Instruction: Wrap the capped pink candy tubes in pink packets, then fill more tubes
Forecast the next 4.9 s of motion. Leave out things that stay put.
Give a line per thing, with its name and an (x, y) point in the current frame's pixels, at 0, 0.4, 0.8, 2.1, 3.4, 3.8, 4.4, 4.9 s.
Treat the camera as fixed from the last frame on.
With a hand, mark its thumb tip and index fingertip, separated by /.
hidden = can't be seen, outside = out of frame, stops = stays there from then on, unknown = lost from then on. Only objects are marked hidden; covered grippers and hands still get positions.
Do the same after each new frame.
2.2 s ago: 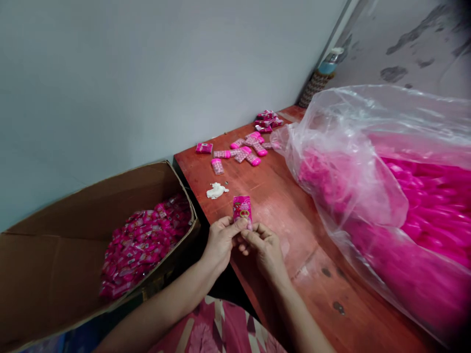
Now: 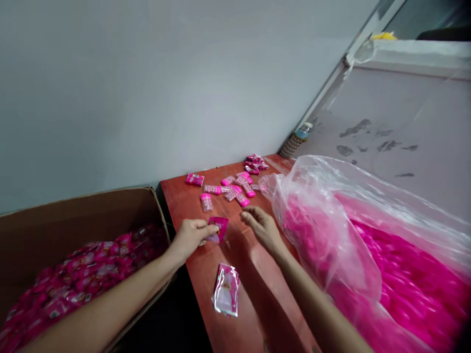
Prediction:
bunch of pink-capped candy tubes: (235, 189) (230, 191) (245, 216) (252, 224) stops
pink packet: (217, 229) (219, 202) (236, 221) (213, 287) (206, 296) (209, 295) (209, 295) (219, 295)
pink-capped candy tube: hidden hidden hidden hidden (240, 332) (227, 333) (231, 331) (229, 328)
left hand: (219, 227)/(214, 237) (219, 197)/(217, 201) (236, 218)/(236, 222) (216, 281)/(213, 292) (207, 294)/(207, 295) (210, 293)/(212, 293) (213, 291)/(215, 294) (226, 310)/(225, 311)
right hand: (242, 214)/(240, 212) (235, 175)/(235, 171) (241, 206)/(239, 197) unknown

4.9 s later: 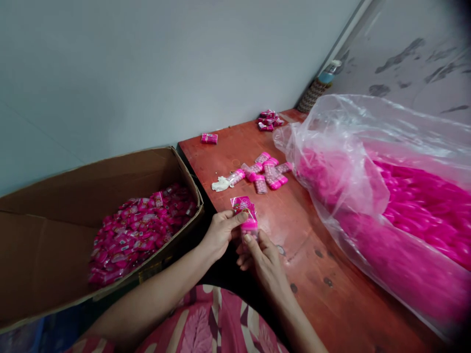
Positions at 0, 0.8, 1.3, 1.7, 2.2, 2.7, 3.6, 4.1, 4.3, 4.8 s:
pink packet: (241, 208) (249, 210) (240, 208) (226, 207) hidden hidden hidden hidden hidden hidden
pink-capped candy tube: (249, 228) (252, 231) (248, 228) (232, 214) hidden hidden hidden hidden hidden hidden
pink packet: hidden hidden hidden hidden hidden (253, 207) (230, 200) (230, 201) (233, 200) (238, 198)
pink-capped candy tube: hidden hidden hidden hidden hidden (263, 183) (263, 181) (246, 223) (247, 222) (246, 218)
left hand: (248, 214)/(246, 219) (259, 223)/(255, 235) (250, 219)/(248, 229) (233, 216)/(237, 220) (247, 215)/(247, 205) (252, 215)/(250, 204) (229, 199)/(230, 202) (231, 195)/(230, 200) (233, 196)/(233, 202) (239, 197)/(239, 206)
right hand: (247, 235)/(245, 239) (253, 233)/(247, 241) (258, 238)/(251, 235) (251, 226)/(253, 227) (266, 226)/(262, 232) (259, 212)/(264, 204) (262, 189)/(265, 193) (246, 234)/(240, 238) (246, 232)/(240, 236) (245, 228)/(239, 234)

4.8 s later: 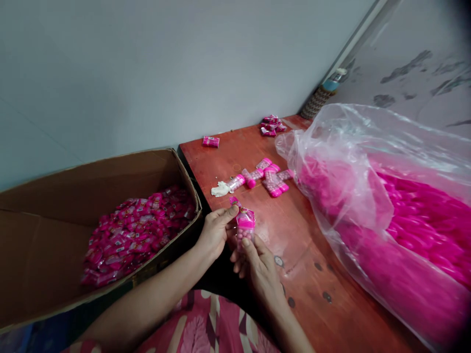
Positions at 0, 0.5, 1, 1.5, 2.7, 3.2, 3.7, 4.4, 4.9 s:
stack of pink packets: (249, 216) (249, 216) (249, 216) (249, 216) (249, 216) (249, 216) (258, 222) (247, 218) (247, 218)
pink packet: (238, 207) (244, 206) (248, 206) (247, 209) hidden hidden hidden hidden hidden
pink-capped candy tube: (245, 229) (249, 228) (252, 226) (251, 222) hidden hidden hidden hidden hidden
pink packet: hidden hidden hidden hidden hidden (252, 215) (233, 213) (222, 206) (217, 202)
left hand: (238, 206)/(239, 215) (251, 218)/(248, 228) (255, 221)/(251, 229) (253, 224)/(252, 234) (243, 225)/(244, 208) (248, 224)/(254, 215) (237, 211)/(238, 217) (225, 205)/(224, 208) (217, 200)/(217, 201)

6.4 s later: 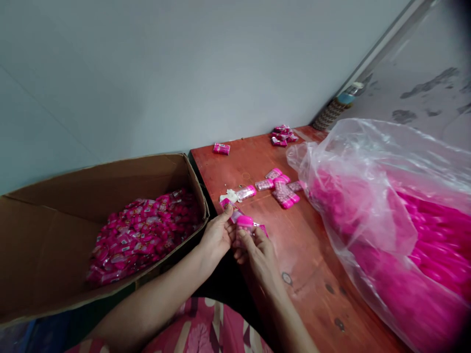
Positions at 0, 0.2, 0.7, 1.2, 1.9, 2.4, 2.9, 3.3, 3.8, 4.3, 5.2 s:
pink packet: (230, 209) (235, 207) (244, 208) (248, 214) (204, 197) hidden hidden hidden hidden hidden hidden
pink-capped candy tube: (244, 227) (242, 228) (248, 227) (249, 228) (208, 199) hidden hidden hidden hidden hidden hidden
pink packet: hidden hidden hidden hidden hidden hidden (261, 223) (251, 228) (238, 211) (247, 213) (256, 210)
pink-capped candy tube: hidden hidden hidden hidden hidden hidden hidden (283, 194) (278, 196) (262, 232) (261, 231)
left hand: (233, 206)/(234, 213) (237, 206)/(239, 219) (250, 217)/(247, 226) (254, 227)/(251, 236) (217, 209)/(222, 209) (261, 239)/(264, 229) (263, 230)/(263, 229) (254, 226)/(251, 232) (238, 207)/(238, 210) (246, 208)/(246, 212) (265, 222)/(261, 232)
right hand: (241, 230)/(241, 233) (239, 231)/(239, 236) (244, 233)/(243, 238) (245, 236)/(244, 239) (267, 230)/(268, 231) (282, 236)/(280, 238) (271, 227)/(273, 222) (288, 191)/(289, 193) (277, 197)/(278, 205) (261, 237)/(260, 238) (259, 237)/(259, 239)

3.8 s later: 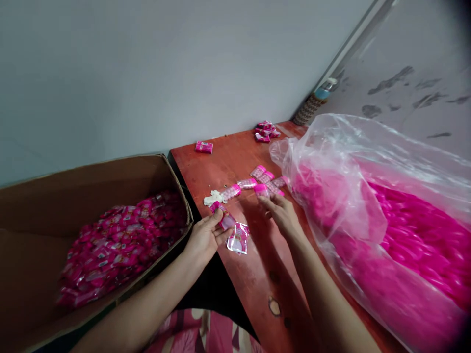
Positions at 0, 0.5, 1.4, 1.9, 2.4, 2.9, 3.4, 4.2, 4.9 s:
pink packet: (222, 215) (232, 216) (240, 214) (231, 216) (184, 210) hidden hidden hidden hidden
pink-capped candy tube: (263, 195) (248, 236) (246, 235) (238, 236) (188, 212) hidden hidden hidden hidden
pink packet: hidden hidden hidden hidden hidden hidden (247, 233) (237, 236) (222, 219)
pink-capped candy tube: hidden hidden hidden hidden hidden hidden hidden (273, 198) (252, 212)
left hand: (222, 211)/(222, 214) (231, 212)/(231, 215) (249, 227)/(246, 237) (240, 227)/(240, 235) (196, 219)/(211, 218) (240, 236)/(243, 230) (243, 238)/(249, 232) (240, 233)/(238, 243) (221, 216)/(222, 217)
right hand: (262, 197)/(264, 204) (247, 242)/(246, 242) (245, 241)/(245, 243) (245, 245)/(244, 236) (253, 233)/(253, 234) (261, 235)/(258, 239) (253, 237)/(256, 229) (253, 218)/(252, 218) (259, 210)/(250, 201)

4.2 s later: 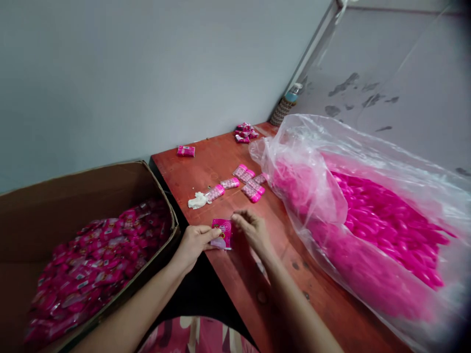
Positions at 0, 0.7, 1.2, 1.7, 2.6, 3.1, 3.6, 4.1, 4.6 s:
pink packet: (220, 232) (205, 219) (203, 214) (211, 214) (219, 215) (219, 218) (206, 222) hidden hidden
pink-capped candy tube: (251, 193) (234, 208) (221, 232) (219, 235) (224, 235) (224, 237) (209, 235) hidden hidden
left hand: (222, 230)/(222, 239) (204, 216)/(205, 217) (202, 212)/(202, 212) (208, 213)/(210, 218) (226, 226)/(227, 237) (227, 232)/(227, 246) (214, 234)/(217, 241) (226, 236)/(229, 227) (229, 233)/(227, 218)
right hand: (234, 214)/(234, 214) (241, 206)/(232, 199) (226, 236)/(222, 240) (221, 236)/(218, 238) (227, 233)/(223, 238) (229, 235)/(226, 241) (221, 237)/(223, 233) (246, 231)/(243, 234) (235, 227)/(238, 218)

